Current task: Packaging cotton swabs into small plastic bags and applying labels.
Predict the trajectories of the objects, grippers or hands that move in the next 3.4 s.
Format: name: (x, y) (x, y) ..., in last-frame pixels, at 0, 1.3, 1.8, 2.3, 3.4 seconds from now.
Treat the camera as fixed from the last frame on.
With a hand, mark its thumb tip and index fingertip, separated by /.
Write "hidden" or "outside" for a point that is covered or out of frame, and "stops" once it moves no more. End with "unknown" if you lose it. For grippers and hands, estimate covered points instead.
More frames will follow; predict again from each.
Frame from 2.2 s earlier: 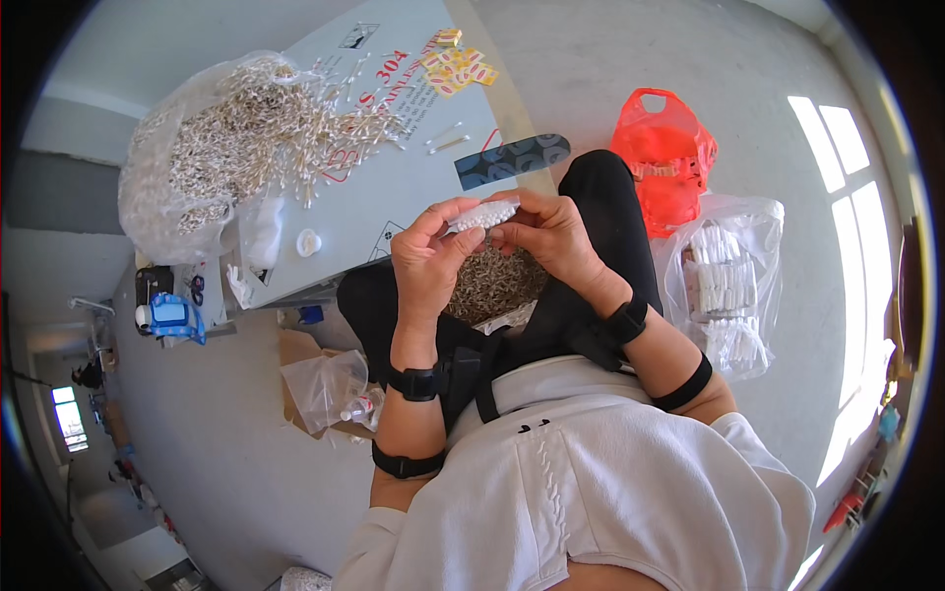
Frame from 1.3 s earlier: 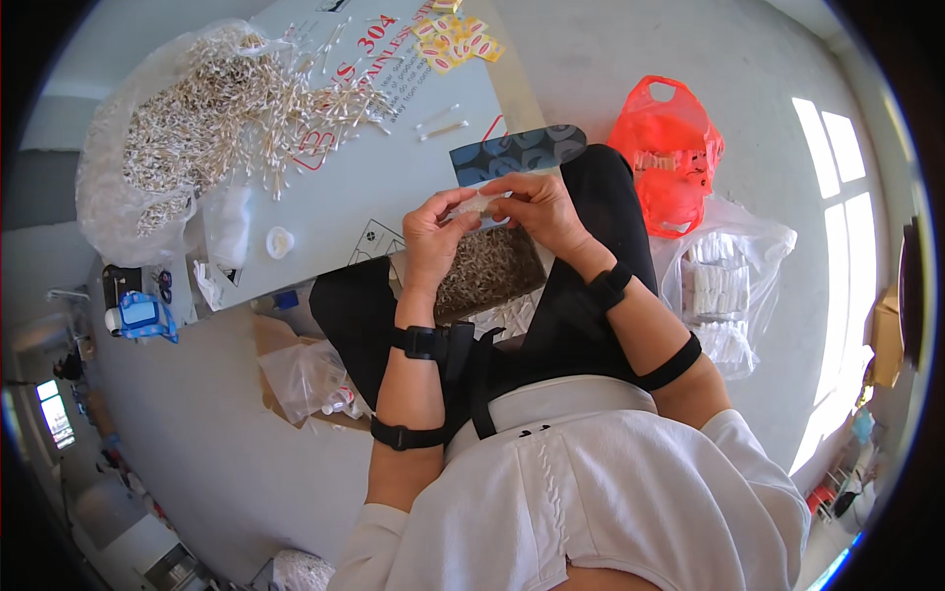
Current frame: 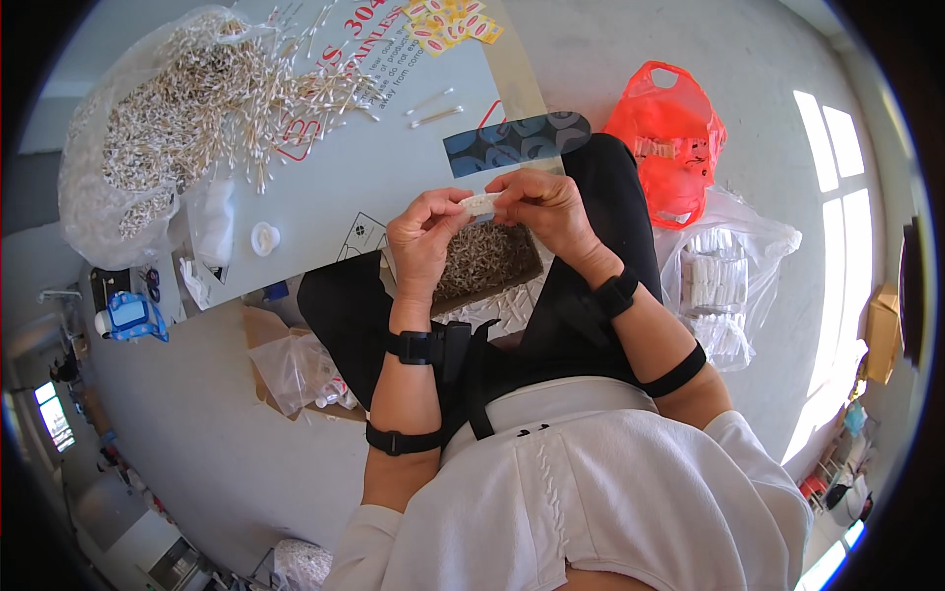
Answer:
clear packet of cotton swabs with yellow label: (480, 205) (482, 229) (477, 193) (477, 186) (492, 200)
left hand: (468, 210)/(463, 208) (452, 190)/(451, 206) (448, 202)/(448, 207) (463, 230)/(451, 233) (492, 215)/(472, 209)
right hand: (502, 206)/(499, 204) (492, 177)/(501, 188) (501, 174)/(492, 181) (505, 219)/(528, 208) (506, 214)/(505, 191)

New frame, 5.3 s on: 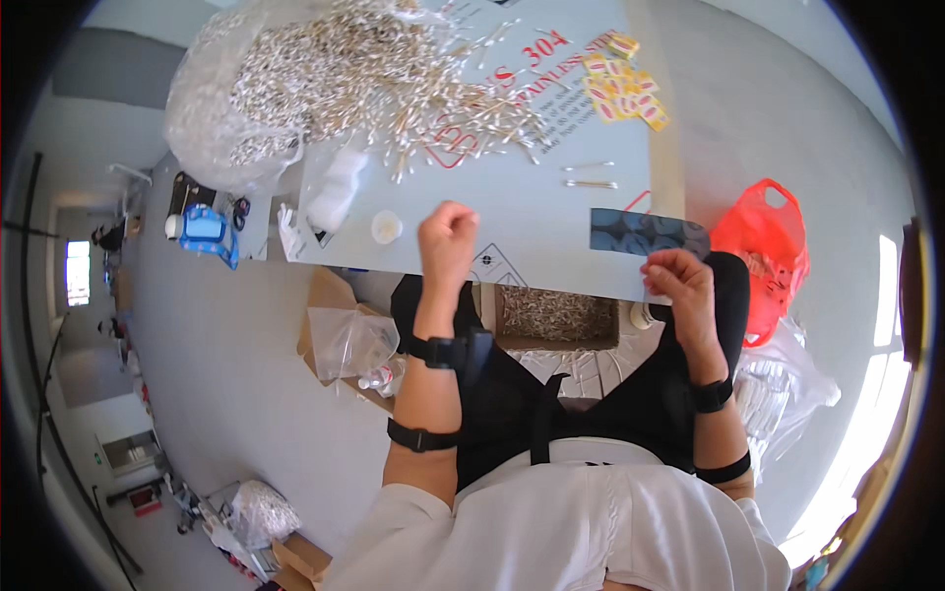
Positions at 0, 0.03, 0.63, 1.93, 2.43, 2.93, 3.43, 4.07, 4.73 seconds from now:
small empty clear zip bag: hidden hidden hidden (475, 270) (575, 297) (586, 299) (618, 328) (664, 301) (686, 300)
left hand: (472, 220)/(468, 223) (446, 212)/(442, 216) (363, 200)/(342, 202) (449, 247)/(458, 249) (388, 224)/(383, 219) (377, 221)/(375, 224) (614, 294)/(611, 289) (668, 290)/(660, 294) (678, 292)/(676, 289)
right hand: (657, 265)/(654, 258) (637, 271)/(633, 266) (617, 281)/(614, 278) (517, 275)/(543, 214) (571, 269)/(569, 282) (583, 275)/(580, 284) (617, 311)/(622, 308) (677, 297)/(676, 300) (693, 292)/(697, 301)

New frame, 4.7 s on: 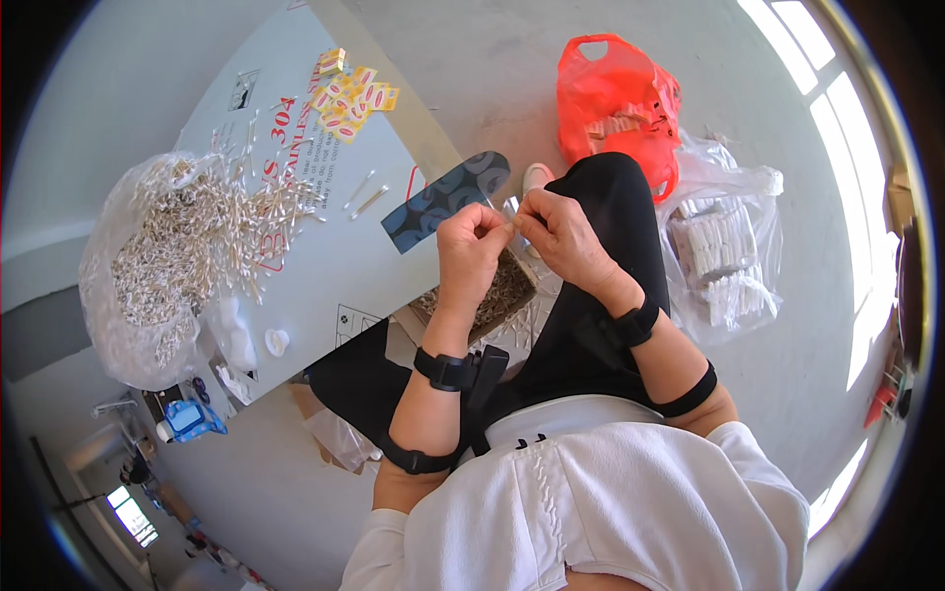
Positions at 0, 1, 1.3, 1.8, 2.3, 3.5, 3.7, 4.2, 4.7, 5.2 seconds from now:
small empty clear zip bag: (520, 229) (521, 153) (509, 146) (515, 140) (518, 151) (511, 160) (508, 162) (507, 164) (487, 174) (489, 167)
left hand: (510, 227)/(504, 227) (499, 161)/(498, 155) (499, 141)/(502, 136) (493, 140)/(500, 136) (502, 148)/(501, 141) (490, 146)/(497, 140) (489, 147)/(495, 139) (477, 150)/(482, 144) (452, 173)/(454, 168) (453, 157)/(452, 157)
right hand: (519, 219)/(532, 222) (519, 193)/(543, 182) (518, 163)/(532, 158) (531, 162)/(535, 168) (527, 162)/(532, 167) (515, 176)/(513, 178) (513, 176)/(510, 180) (500, 187)/(501, 192) (471, 211)/(482, 213) (480, 201)/(495, 210)

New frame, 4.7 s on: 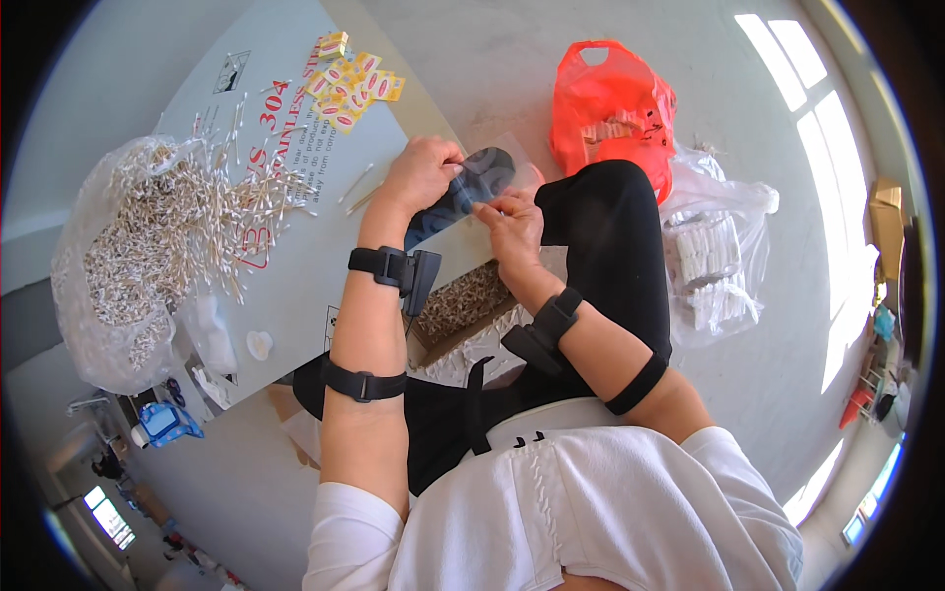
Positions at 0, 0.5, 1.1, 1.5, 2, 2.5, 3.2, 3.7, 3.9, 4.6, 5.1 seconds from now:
bunch of wooden cotton swabs: hidden hidden hidden hidden hidden hidden (294, 199) (323, 223) (333, 232) stops
few loose wooden cotton swabs: (362, 194) (362, 194) (362, 194) (362, 194) (362, 194) (362, 194) (371, 232) (385, 252) (386, 247) (400, 246) (400, 246)
left hand: (455, 169)/(457, 164) (456, 153)/(455, 153) (433, 178)/(432, 177) (466, 201)/(465, 181) (482, 230)/(481, 211) (449, 229)/(446, 212) (321, 201)/(300, 191) (345, 229)/(339, 214) (355, 241)/(347, 219) (359, 240)/(346, 218) (357, 248)/(344, 223)
right hand: (471, 210)/(482, 213) (480, 200)/(496, 210) (501, 203)/(520, 202) (489, 193)/(477, 183) (453, 198)/(475, 186) (483, 185)/(489, 184) (383, 229)/(377, 226) (396, 248)/(394, 247) (394, 242)/(397, 233) (485, 179)/(501, 181) (432, 208)/(432, 191)

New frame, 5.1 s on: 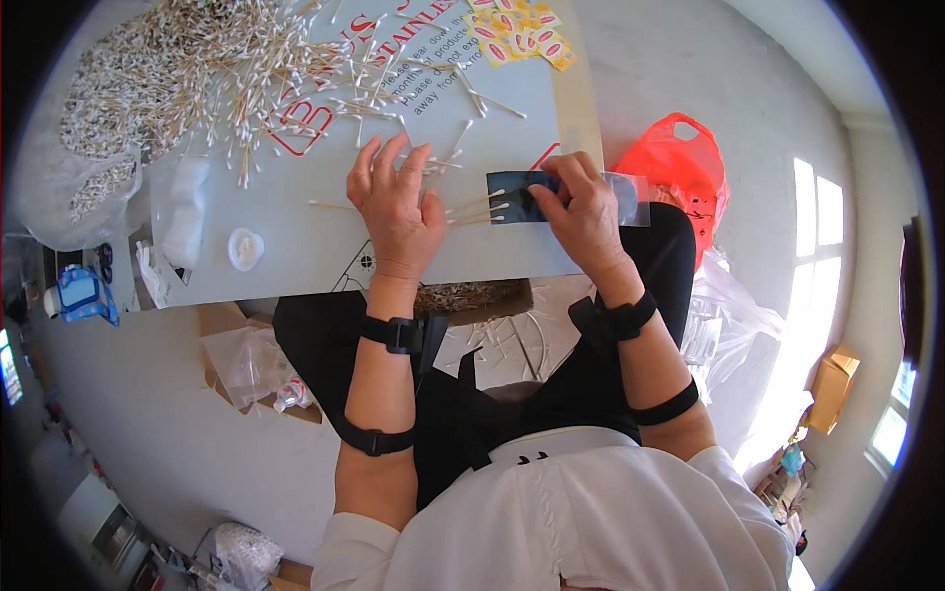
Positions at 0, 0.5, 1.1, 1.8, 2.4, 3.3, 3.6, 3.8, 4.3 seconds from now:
bunch of wooden cotton swabs: (411, 163) (422, 169) (424, 162) (438, 164) (466, 188) (480, 186) stops
left hand: (427, 188)/(434, 154) (445, 204)/(447, 196) (436, 174)/(437, 162) (408, 167)/(415, 139) (433, 181)/(420, 144) (489, 204)/(464, 144) (452, 150)/(433, 114) (459, 180)/(458, 151) (444, 181)/(449, 171)
right hand: (537, 192)/(548, 176) (492, 231)/(499, 221) (473, 137)/(465, 128) (482, 164)/(482, 148) (507, 193)/(508, 176) (532, 164)/(518, 137) (519, 163)/(505, 139) (531, 166)/(525, 145) (519, 167)/(517, 158)

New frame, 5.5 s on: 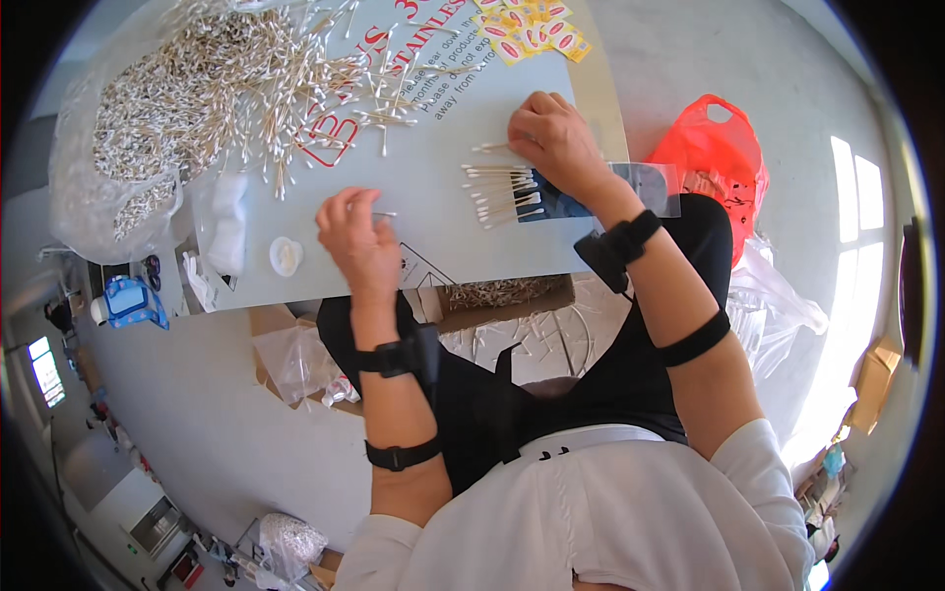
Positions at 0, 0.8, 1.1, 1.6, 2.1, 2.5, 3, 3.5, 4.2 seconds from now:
left hand: (384, 216)/(380, 194) (477, 167)/(480, 161) (470, 160)/(476, 157) (531, 207)/(501, 149) (531, 212)/(495, 148) (485, 148)/(476, 115) (451, 156)/(457, 121) (511, 214)/(468, 155) (480, 165)/(450, 124)
right hand: (513, 139)/(517, 135) (528, 157)/(526, 151) (525, 156)/(522, 146) (540, 158)/(529, 130) (567, 169)/(551, 143) (559, 145)/(542, 119) (549, 154)/(538, 129) (580, 157)/(564, 138) (552, 146)/(539, 124)

